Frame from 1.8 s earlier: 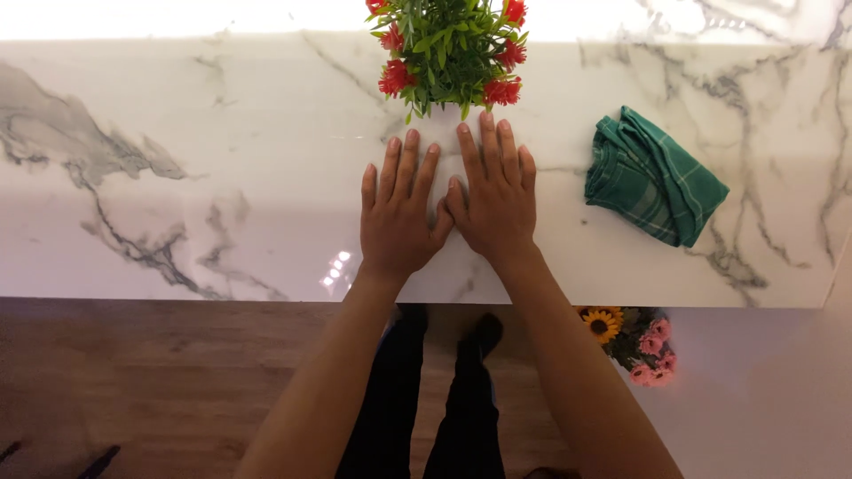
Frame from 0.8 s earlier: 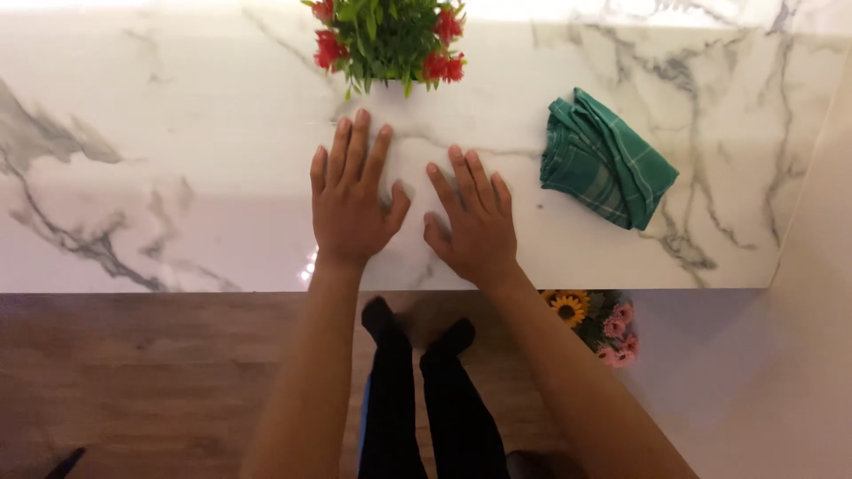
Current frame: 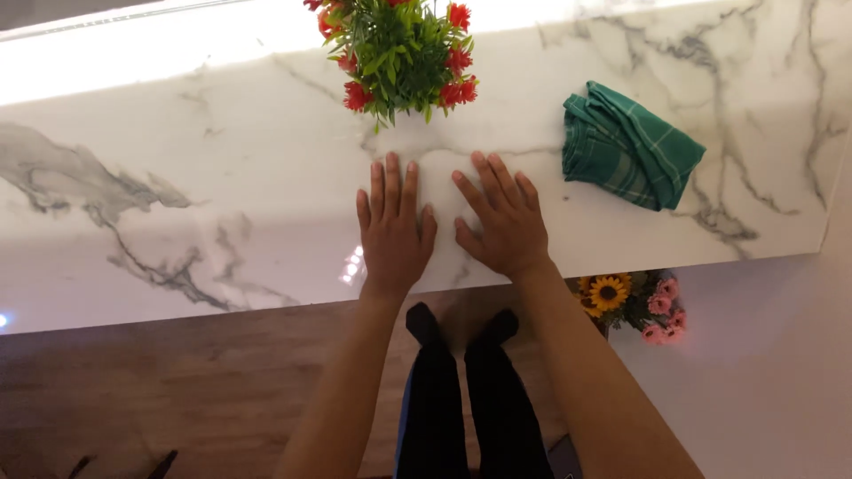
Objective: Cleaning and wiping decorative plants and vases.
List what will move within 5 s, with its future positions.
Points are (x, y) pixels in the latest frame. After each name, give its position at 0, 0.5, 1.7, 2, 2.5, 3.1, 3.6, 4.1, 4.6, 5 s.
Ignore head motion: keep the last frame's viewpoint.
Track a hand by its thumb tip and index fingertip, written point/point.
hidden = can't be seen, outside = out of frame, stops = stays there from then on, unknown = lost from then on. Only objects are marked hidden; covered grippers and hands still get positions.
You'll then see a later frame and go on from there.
left hand: (428, 209)/(411, 165) (437, 223)/(418, 178) (441, 214)/(420, 164) (441, 212)/(420, 161) (439, 173)/(414, 122) (438, 133)/(402, 90) (426, 128)/(400, 97) (442, 123)/(444, 81) (466, 112)/(468, 72) (516, 129)/(524, 94)
right hand: (460, 219)/(457, 172) (459, 216)/(456, 167) (459, 206)/(454, 156) (457, 203)/(451, 153) (452, 165)/(447, 111) (459, 145)/(466, 95) (456, 112)/(475, 79) (474, 79)/(459, 59) (483, 94)/(477, 72) (533, 121)/(534, 93)

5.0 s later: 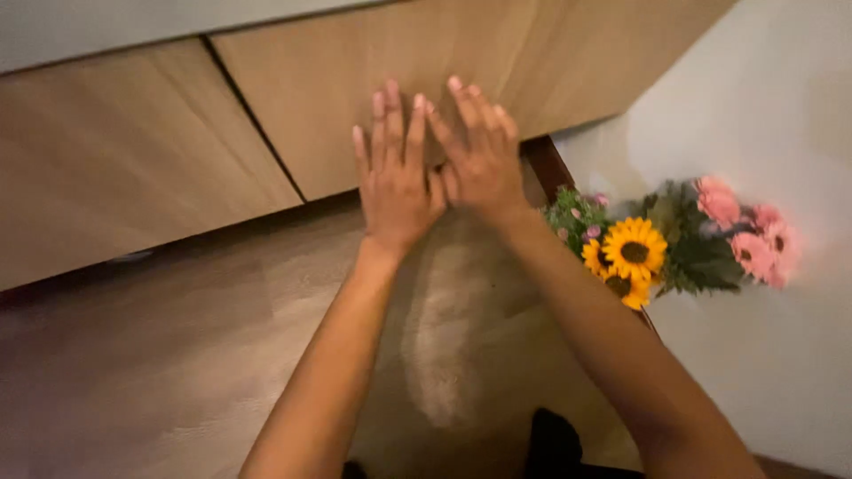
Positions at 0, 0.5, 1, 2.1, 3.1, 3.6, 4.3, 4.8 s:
glass vase with sunflowers and pink flowers: (666, 250) (666, 250) (666, 250) (666, 250) (666, 250) (666, 250) (666, 250) (633, 257)
left hand: (430, 163)/(417, 97) (503, 236)/(492, 174) (521, 239)/(510, 180) (485, 289)/(494, 235) (508, 327)/(512, 275) (513, 325)/(513, 279) (500, 306)/(495, 265) (516, 305)/(508, 262)
right hand: (445, 152)/(430, 104) (544, 208)/(528, 163) (545, 238)/(542, 195) (585, 293)/(594, 274) (531, 303)/(549, 265) (529, 283)/(553, 253) (515, 258)/(529, 229) (519, 262)/(535, 240)

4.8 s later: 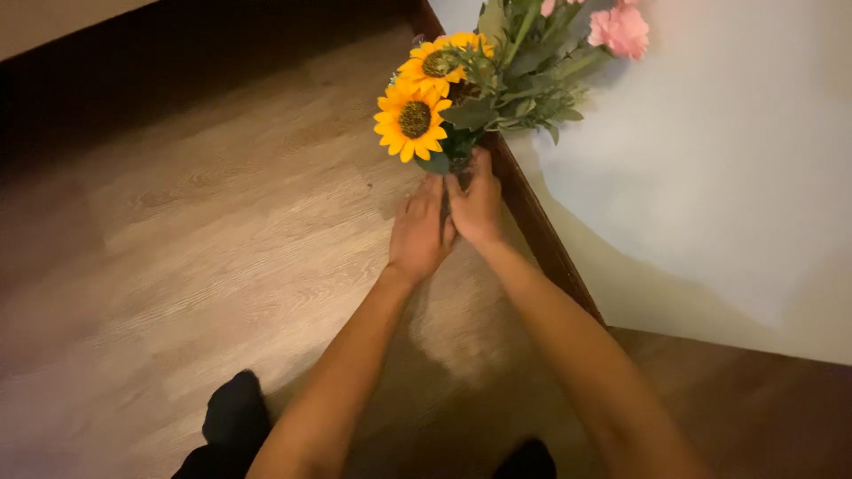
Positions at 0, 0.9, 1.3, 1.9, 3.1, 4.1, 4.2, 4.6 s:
glass vase with sunflowers and pink flowers: (469, 117) (466, 102) (435, 100) (427, 99) (292, 15) (209, 5) outside (219, 1)
left hand: (452, 221)/(438, 176) (448, 181)/(433, 150) (431, 172)/(418, 136) (440, 160)/(421, 115) (348, 144)/(342, 90) (281, 113)/(271, 55) (274, 103)/(259, 46) (275, 98)/(252, 32)
right hand: (449, 174)/(465, 147) (440, 152)/(461, 127) (448, 171)/(459, 141) (432, 201)/(444, 143) (350, 145)/(377, 100) (279, 121)/(305, 54) (276, 114)/(295, 45) (277, 111)/(291, 40)

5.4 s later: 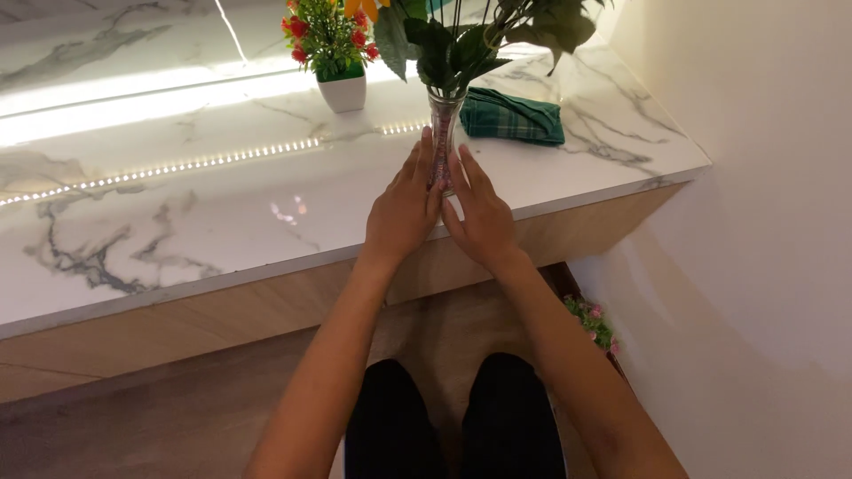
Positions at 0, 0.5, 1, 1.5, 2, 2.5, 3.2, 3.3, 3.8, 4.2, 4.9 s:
glass vase with sunflowers and pink flowers: (445, 112) (466, 102) (469, 67) (471, 52) (473, 48) (474, 52) (476, 53) (476, 53) (466, 56) (459, 57) (455, 55)
green plaid cloth: (510, 117) (510, 117) (510, 117) (510, 117) (515, 112) (519, 147) (531, 161) (533, 161) (535, 168) (537, 167) (526, 176)
left hand: (441, 181)/(424, 127) (466, 180)/(452, 122) (471, 148)/(466, 91) (474, 137)/(468, 78) (474, 141)/(468, 78) (476, 141)/(464, 79) (482, 135)/(459, 70) (485, 131)/(448, 69) (473, 134)/(447, 65) (459, 144)/(439, 74) (456, 131)/(440, 67)
right hand: (446, 202)/(455, 153) (502, 161)/(502, 124) (494, 154)/(508, 102) (502, 130)/(515, 76) (511, 125)/(530, 79) (525, 161)/(532, 128) (503, 162)/(510, 120) (503, 164)/(510, 120) (514, 175)/(519, 127) (523, 168)/(512, 132) (517, 177)/(495, 136)

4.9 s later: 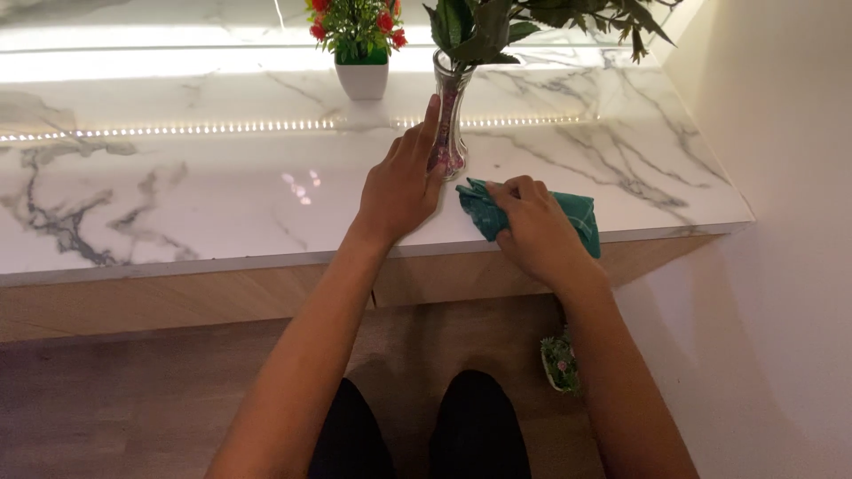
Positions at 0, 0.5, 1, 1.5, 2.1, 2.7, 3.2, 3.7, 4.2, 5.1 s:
glass vase with sunflowers and pink flowers: (451, 85) (452, 85) (451, 81) (452, 78) (448, 82) (436, 74) (455, 85) stops
green plaid cloth: (530, 216) (493, 135) (490, 131) (499, 145) (487, 149) (493, 161) (517, 147) stops
left hand: (442, 172)/(430, 98) (443, 173)/(432, 97) (443, 166)/(428, 95) (443, 169)/(430, 95) (440, 168)/(427, 96) (424, 159)/(417, 89) (442, 171)/(434, 99) stops
right hand: (508, 235)/(488, 183) (507, 165)/(495, 114) (479, 160)/(464, 114) (488, 168)/(459, 127) (480, 172)/(459, 117) (446, 180)/(459, 124) (489, 163)/(487, 128) (472, 172)/(468, 142) (469, 172)/(466, 150) (469, 171)/(465, 152)

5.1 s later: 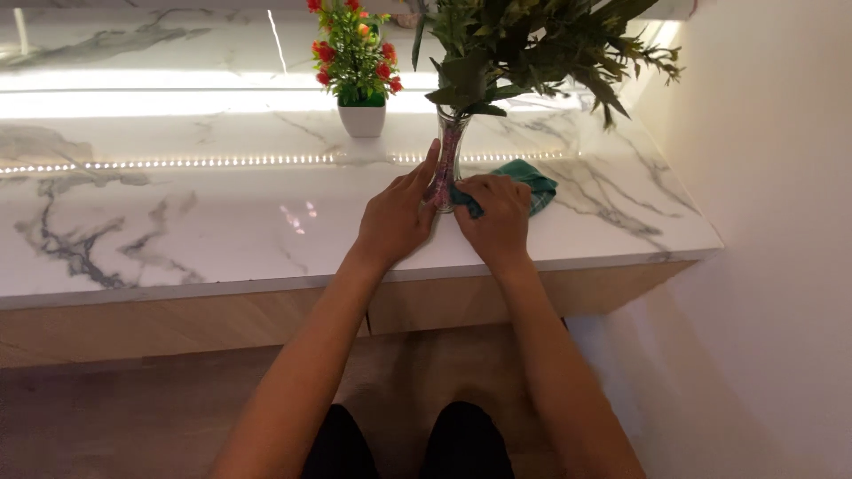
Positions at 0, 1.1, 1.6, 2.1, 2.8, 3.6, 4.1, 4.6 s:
glass vase with sunflowers and pink flowers: (451, 129) (449, 126) (438, 117) (432, 112) (426, 104) (436, 119) (437, 123) (445, 122)
green plaid cloth: (511, 185) (515, 184) (512, 188) (513, 189) (502, 187) (503, 184) (507, 182) (470, 150)
left hand: (437, 204)/(434, 139) (436, 196)/(433, 138) (440, 189)/(419, 130) (434, 198)/(402, 133) (433, 185)/(398, 126) (438, 203)/(425, 137) (444, 200)/(425, 137) (440, 208)/(431, 139)
right hand: (463, 204)/(459, 186) (464, 202)/(461, 181) (453, 215)/(456, 194) (462, 214)/(464, 180) (459, 206)/(453, 181) (456, 203)/(457, 180) (472, 193)/(471, 171) (465, 152)/(467, 132)

